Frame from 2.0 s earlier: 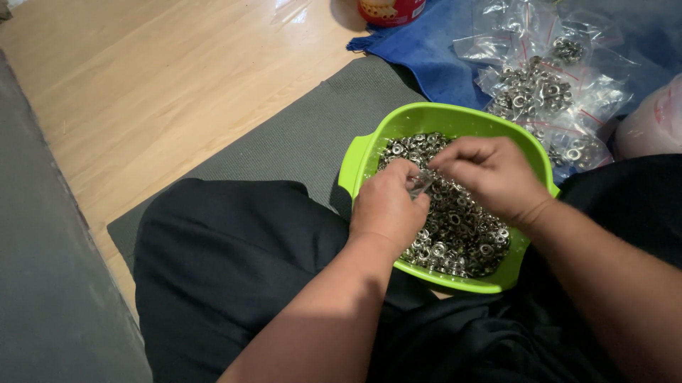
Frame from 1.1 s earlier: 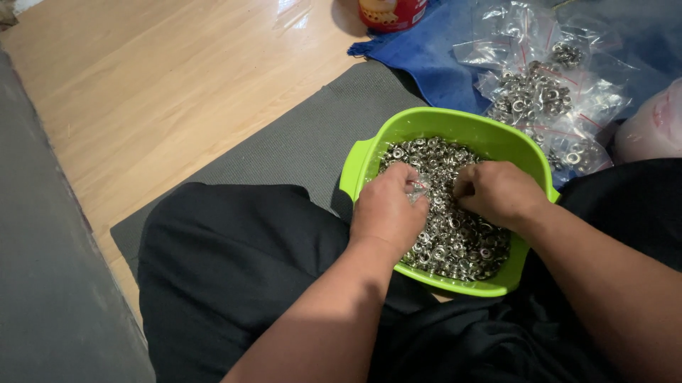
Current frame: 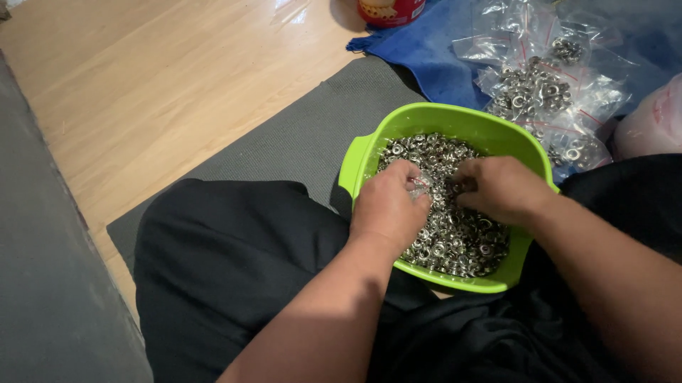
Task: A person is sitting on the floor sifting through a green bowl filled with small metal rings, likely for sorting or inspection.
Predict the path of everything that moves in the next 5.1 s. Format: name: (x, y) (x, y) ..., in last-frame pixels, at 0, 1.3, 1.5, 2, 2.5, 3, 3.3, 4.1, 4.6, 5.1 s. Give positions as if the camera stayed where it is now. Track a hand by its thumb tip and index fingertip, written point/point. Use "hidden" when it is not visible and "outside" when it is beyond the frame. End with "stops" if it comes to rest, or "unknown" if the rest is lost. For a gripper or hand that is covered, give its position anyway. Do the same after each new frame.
right hand: (458, 202)/(456, 186) (458, 196)/(451, 187) (454, 194)/(448, 189) (424, 191)/(420, 190) (464, 257)/(458, 252) (462, 245)/(464, 247) (461, 239)/(461, 243) (460, 189)/(451, 186) (422, 190)/(416, 187) (506, 198)/(503, 204)

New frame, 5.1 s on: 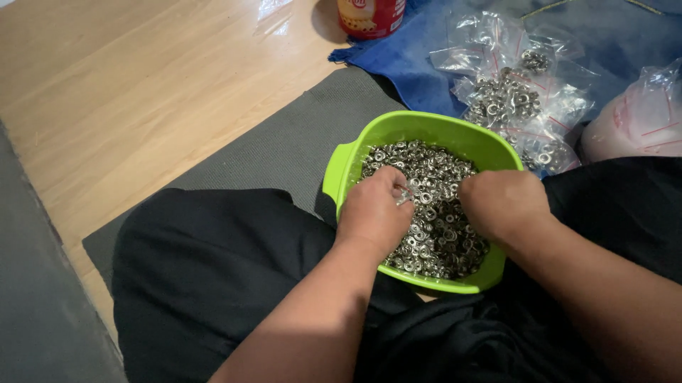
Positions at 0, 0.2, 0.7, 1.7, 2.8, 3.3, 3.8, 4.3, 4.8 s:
right hand: (487, 201)/(484, 207) (486, 204)/(478, 209) (412, 191)/(403, 182) (477, 189)/(463, 188) (456, 190)/(449, 188) (466, 260)/(457, 249) (449, 224)/(446, 217) (423, 246)/(422, 238) (433, 248)/(431, 239)

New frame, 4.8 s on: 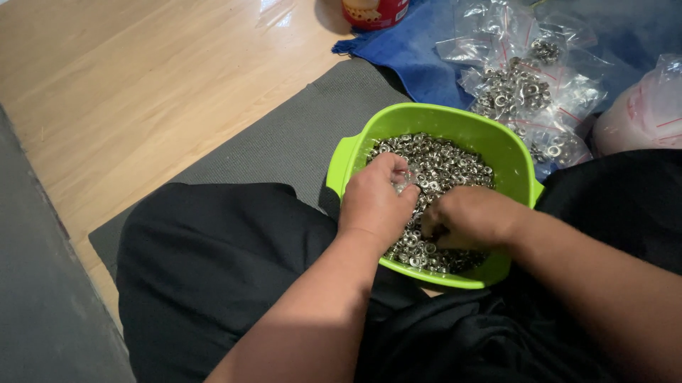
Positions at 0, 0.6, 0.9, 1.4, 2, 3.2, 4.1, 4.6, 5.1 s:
small clear zip bag: (405, 180) (409, 182) (407, 193) (392, 172) (395, 172) (400, 172) (401, 174) (403, 176) (387, 159)
left hand: (409, 190)/(406, 171) (412, 194)/(409, 174) (407, 198)/(411, 184) (398, 175)/(393, 161) (402, 178)/(395, 164) (403, 181)/(400, 168) (406, 184)/(401, 170) (407, 187)/(401, 172) (394, 159)/(386, 145)
right hand: (437, 243)/(435, 235) (433, 193)/(431, 185) (406, 186)/(398, 179) (399, 228)/(383, 215) (451, 206)/(424, 211) (447, 183)/(438, 177) (415, 194)/(412, 198) (417, 161)/(417, 149) (422, 143)/(417, 136)

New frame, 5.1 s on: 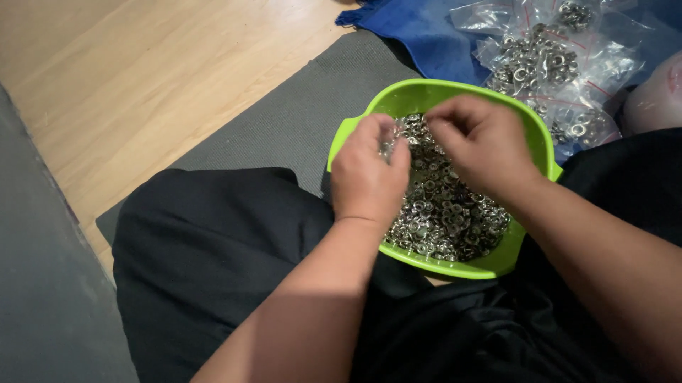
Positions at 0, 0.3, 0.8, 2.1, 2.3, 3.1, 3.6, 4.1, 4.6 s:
small clear zip bag: (392, 141) (389, 140) (395, 150) (404, 162) (401, 163) (448, 137) (487, 126) (482, 129) (478, 130)
left hand: (400, 141)/(391, 127) (399, 144)/(387, 126) (409, 154)/(396, 137) (407, 171)/(408, 152) (407, 167)/(409, 153) (481, 144)/(461, 121) (396, 196)/(392, 201) (407, 183)/(409, 179) (399, 212)/(405, 218)
right hand: (430, 124)/(425, 116) (388, 205)/(381, 199) (439, 172)/(429, 168) (411, 162)/(409, 155) (407, 162)/(398, 153) (431, 173)/(427, 103) (457, 139)/(465, 109) (462, 142)/(462, 118) (457, 144)/(457, 115)

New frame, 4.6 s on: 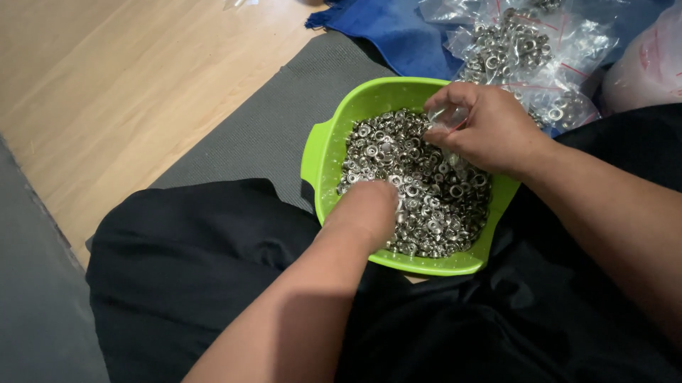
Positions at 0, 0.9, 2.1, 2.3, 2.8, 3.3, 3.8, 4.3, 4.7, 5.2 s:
small clear zip bag: (449, 126) (446, 129) (444, 128) (443, 128) (443, 127) (444, 127) (445, 128) (425, 146) (422, 157) (450, 112)
left hand: (381, 212)/(388, 218) (377, 160)/(376, 156) (389, 182)/(394, 182) (383, 190)/(386, 185) (375, 205)/(375, 210) (428, 235)/(438, 212) (410, 186)/(410, 193) (400, 147)/(401, 140) (418, 163)/(410, 159) (415, 191)/(426, 174)
right hand: (429, 142)/(428, 113) (427, 148)/(424, 122) (425, 143)/(426, 118) (425, 143)/(425, 118) (429, 143)/(424, 119) (427, 143)/(425, 118) (427, 144)/(426, 118) (414, 158)/(408, 136) (415, 170)/(391, 143) (428, 130)/(429, 98)

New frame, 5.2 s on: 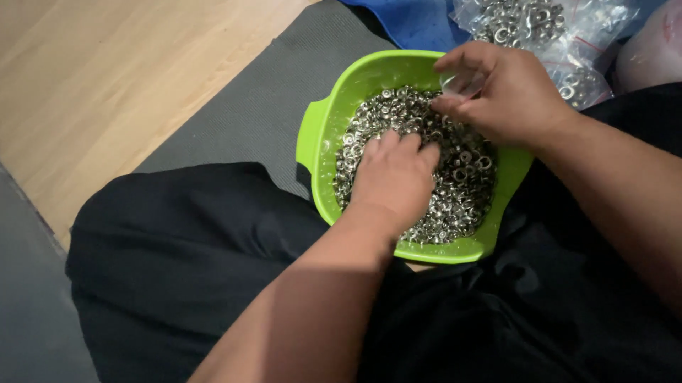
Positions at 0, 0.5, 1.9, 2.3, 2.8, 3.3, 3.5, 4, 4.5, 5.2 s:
small clear zip bag: (460, 88) (451, 104) (465, 101) (466, 95) (460, 100) stops
left hand: (420, 174)/(431, 155) (376, 168)/(393, 163) (405, 191)/(411, 196) (425, 198)/(434, 199) (437, 209)/(439, 215) (393, 201)/(428, 200) (414, 204)/(423, 209) (426, 171)/(433, 178) (440, 200)/(446, 194) (423, 192)/(433, 194)
right hand: (436, 108)/(438, 73) (429, 120)/(428, 89) (443, 114)/(443, 84) (442, 110)/(446, 81) (439, 113)/(441, 82) stops

